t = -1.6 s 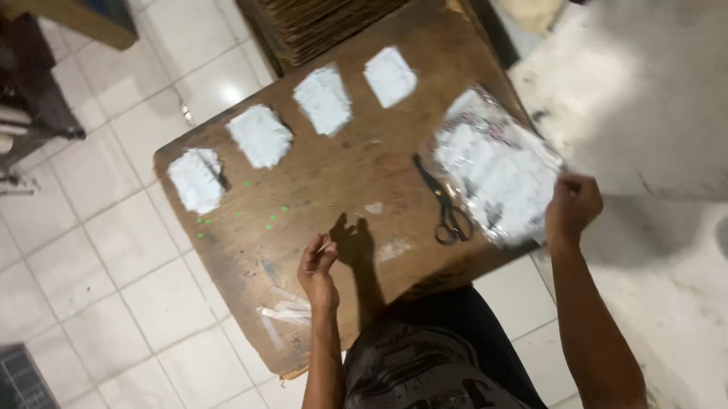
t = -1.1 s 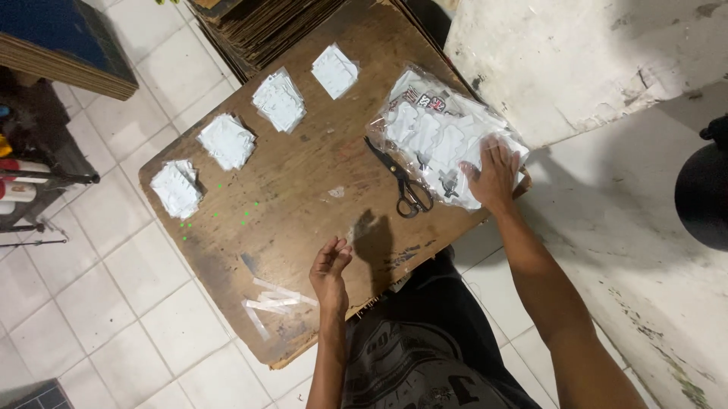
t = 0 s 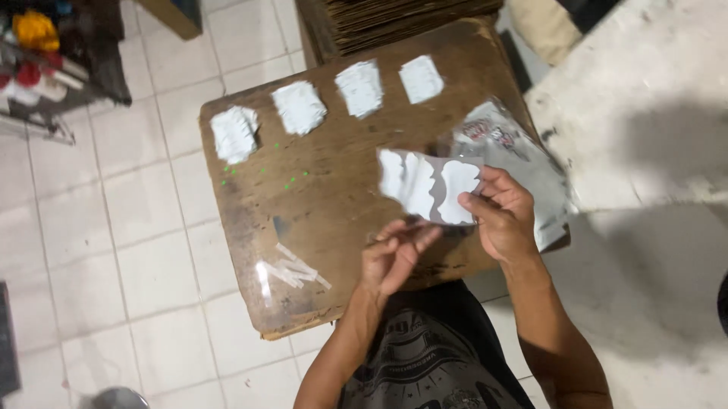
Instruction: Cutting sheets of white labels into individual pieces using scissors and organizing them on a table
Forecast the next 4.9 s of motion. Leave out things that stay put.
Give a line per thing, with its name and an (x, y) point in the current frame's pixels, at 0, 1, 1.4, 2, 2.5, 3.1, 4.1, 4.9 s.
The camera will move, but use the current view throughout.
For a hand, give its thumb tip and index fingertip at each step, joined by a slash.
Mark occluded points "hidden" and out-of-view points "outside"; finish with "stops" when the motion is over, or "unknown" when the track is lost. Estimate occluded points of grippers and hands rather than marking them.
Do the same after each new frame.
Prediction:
black scissors: (450, 199) (449, 197) (434, 224) (390, 227) (388, 222) (385, 216) (403, 159) (397, 234)
sheet of wavy white labels: (430, 187) (348, 196) (348, 196) (347, 192) (346, 190) (348, 193) (363, 194) (357, 192)
left hand: (399, 242)/(400, 221) (372, 198)/(357, 192) (371, 200)/(356, 194) (369, 194)/(356, 189) (370, 192)/(356, 187) (371, 196)/(357, 190) (373, 203)/(359, 197) (370, 197)/(355, 194)
right hand: (459, 197)/(471, 169) (448, 229)/(456, 204) (430, 251)/(431, 235) (397, 236)/(396, 236) (391, 234)/(394, 233) (388, 231)/(391, 224) (393, 187)/(410, 162) (406, 249)/(406, 246)

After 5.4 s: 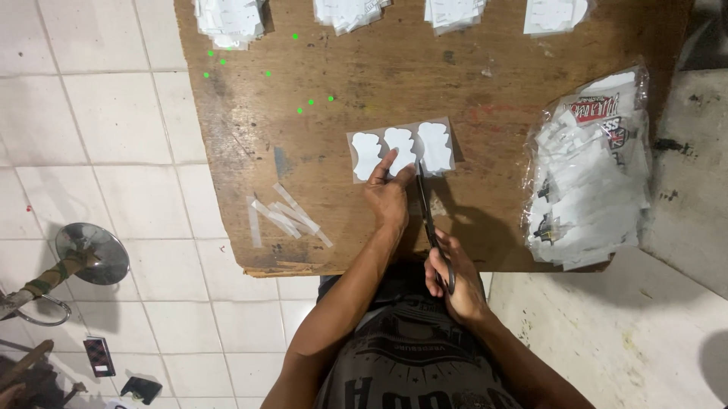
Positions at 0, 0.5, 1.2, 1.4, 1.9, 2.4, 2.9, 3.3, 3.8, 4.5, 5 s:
black scissors: (430, 227) (430, 218) (423, 206) (423, 192) (456, 152) (471, 138) (457, 234) (436, 230) (435, 220) (433, 207) (486, 193)
sheet of wavy white labels: (400, 151) (402, 151) (400, 153) (393, 157) (400, 165) (402, 159) (415, 151) (421, 153) (423, 154) (410, 157) (394, 170)
left hand: (413, 165)/(393, 149) (415, 168)/(395, 151) (414, 170)/(393, 152) (415, 177)/(396, 159) (426, 182)/(409, 162) (425, 176)/(414, 157) (416, 169)/(399, 151) (418, 170)/(404, 152) (425, 171)/(409, 153) (426, 178)/(410, 158) (410, 191)/(386, 162)
right hand: (435, 248)/(433, 233) (431, 240)/(431, 223) (426, 226)/(430, 209) (425, 213)/(428, 199) (432, 188)/(463, 158) (432, 179)/(478, 146) (463, 256)/(465, 232) (442, 250)/(438, 232) (433, 246)/(435, 228) (437, 231)/(440, 214) (468, 204)/(492, 182)

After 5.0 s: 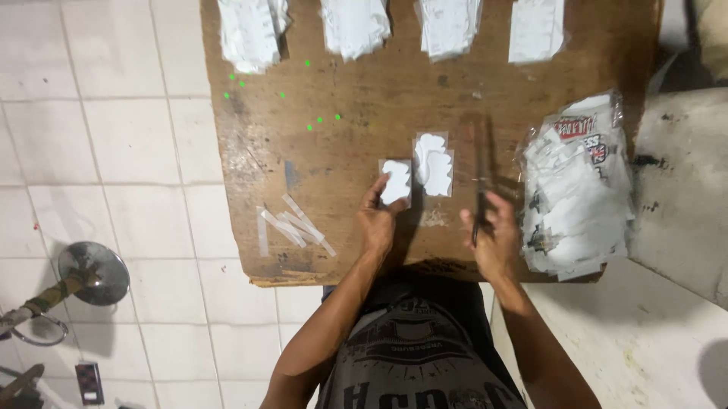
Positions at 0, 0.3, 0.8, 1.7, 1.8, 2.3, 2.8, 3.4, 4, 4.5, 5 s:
black scissors: (478, 193) (505, 190) stops
sheet of wavy white labels: (396, 182) (372, 194) (339, 217) (378, 155) (348, 114) (256, 37) stops
wavy white label piece: (429, 150) (429, 150) (431, 161) (348, 173) (334, 173) (318, 166) (342, 153) (374, 148) (398, 129) (541, 32) (540, 39)
wavy white label piece: (430, 161) (430, 161) (430, 172) (338, 171) (323, 173) (305, 160) (320, 140) (375, 97) (453, 30) stops
wavy white label piece: (439, 173) (439, 173) (434, 175) (337, 165) (324, 168) (306, 156) (347, 50) (359, 26) stops
left hand: (410, 201)/(388, 174) (386, 214)/(368, 192) (354, 228)/(334, 211) (335, 184)/(334, 182) (323, 187)/(322, 184) (304, 174)/(305, 177) (324, 153)/(328, 154) (367, 146)/(365, 138) (405, 151)/(392, 128) (415, 174)/(404, 150) (389, 216)/(383, 197)
right hand: (464, 211)/(486, 192) (487, 219)/(503, 195) (431, 184)/(431, 139) (394, 155)/(396, 147) (364, 112)/(364, 104) (298, 99)/(302, 88) (352, 45)/(361, 38) (389, 86)/(387, 78) (409, 135)/(411, 122) (560, 35)/(585, 21) (626, 270)/(628, 270)

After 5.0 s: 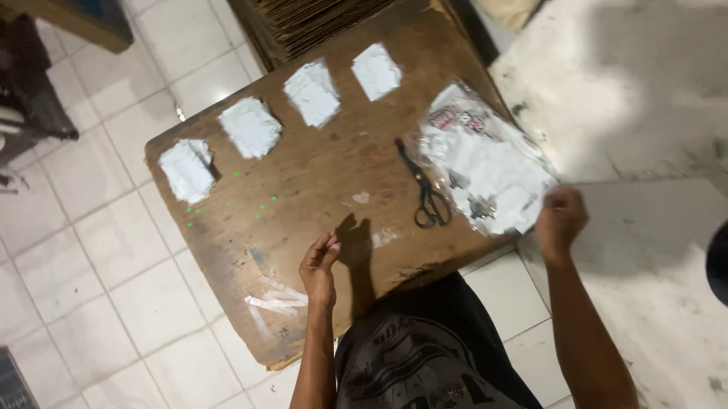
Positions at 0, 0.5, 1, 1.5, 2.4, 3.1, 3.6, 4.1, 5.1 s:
black scissors: (424, 189) (424, 189) (424, 189) (424, 189) (421, 200) (358, 241) (352, 236) (356, 239) (405, 173)
sheet of blocky white labels: hidden (503, 185) (537, 231) (413, 228) (339, 202) (334, 196) (336, 198) (334, 199) (284, 228)
left hand: (338, 247)/(328, 235) (365, 271)/(355, 258) (380, 277)/(372, 262) (402, 255)/(387, 231) (336, 217)/(322, 213) (334, 209)/(321, 206) (334, 210)/(321, 208) (334, 210)/(321, 208) (297, 234)/(278, 230)
right hand: (553, 191)/(553, 189) (495, 196)/(512, 183) (557, 223)/(561, 212) (415, 212)/(413, 198) (416, 229)/(422, 198) (365, 251)/(367, 245) (356, 245)/(360, 237) (360, 254)/(364, 240) (401, 201)/(412, 176)

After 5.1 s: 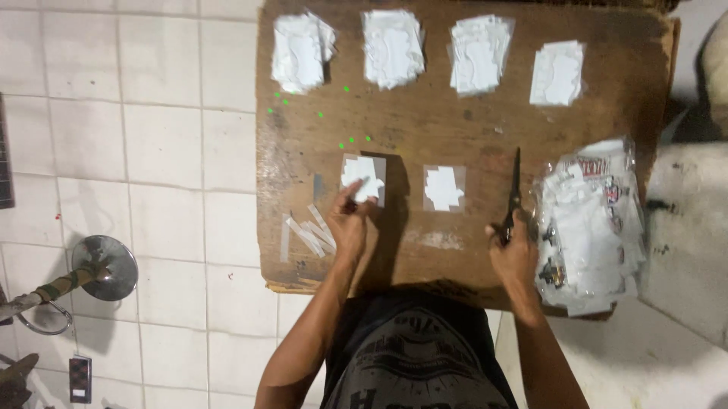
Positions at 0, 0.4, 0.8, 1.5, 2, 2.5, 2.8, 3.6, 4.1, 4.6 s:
sheet of blocky white labels: (363, 180) (299, 62) (295, 54) (299, 63) stops
blocky white label piece: (444, 189) (444, 189) (443, 188) (434, 170) (391, 46) (391, 61) stops
sheet of striped triangular labels: hidden hidden hidden hidden hidden hidden hidden (631, 357) (481, 248) (420, 196)
left hand: (377, 197)/(361, 181) (302, 87)/(265, 72) (299, 79)/(270, 70) unknown
right hand: (489, 226)/(515, 209) (452, 203)/(461, 176) (444, 196)/(443, 178) (436, 167)/(440, 152) (400, 60)/(399, 34) (585, 272)/(598, 264) (581, 298)/(590, 294) (635, 362)/(654, 351) (518, 266)/(521, 241) (490, 247)/(515, 226)

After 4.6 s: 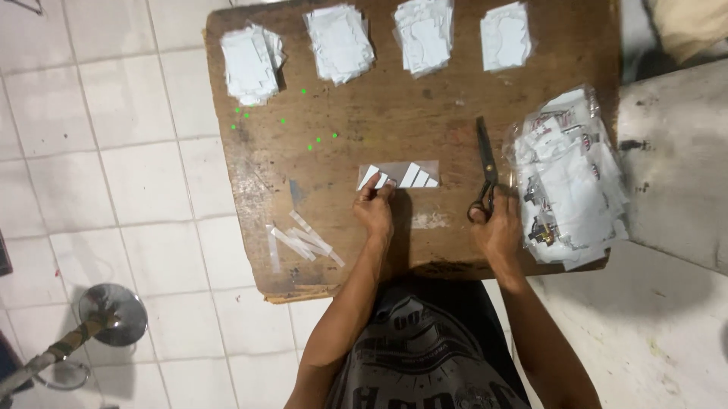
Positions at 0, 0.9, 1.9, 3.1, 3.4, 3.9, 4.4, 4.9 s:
black scissors: (488, 176) (421, 225) (413, 214) (488, 168) (488, 168) (488, 168) (488, 168) (492, 181)
sheet of striped triangular labels: (398, 175) (405, 164) (402, 169) (248, 45) (253, 49) (256, 64) stops
striped triangular label piece: hidden hidden hidden (420, 167) (392, 106) (347, 46) stops
left hand: (392, 183)/(378, 172) (400, 172)/(386, 162) (401, 176)/(385, 167) (278, 55)/(213, 45) (277, 67)/(230, 42) (268, 72)/(230, 61) (351, 97)/(320, 66) (344, 168)/(316, 149)
right hand: (476, 212)/(495, 186) (428, 238)/(423, 227) (411, 228)/(415, 215) (424, 182)/(427, 154) (395, 117)/(398, 109) (386, 86)/(397, 67) (364, 78)/(374, 60) (493, 202)/(507, 195)

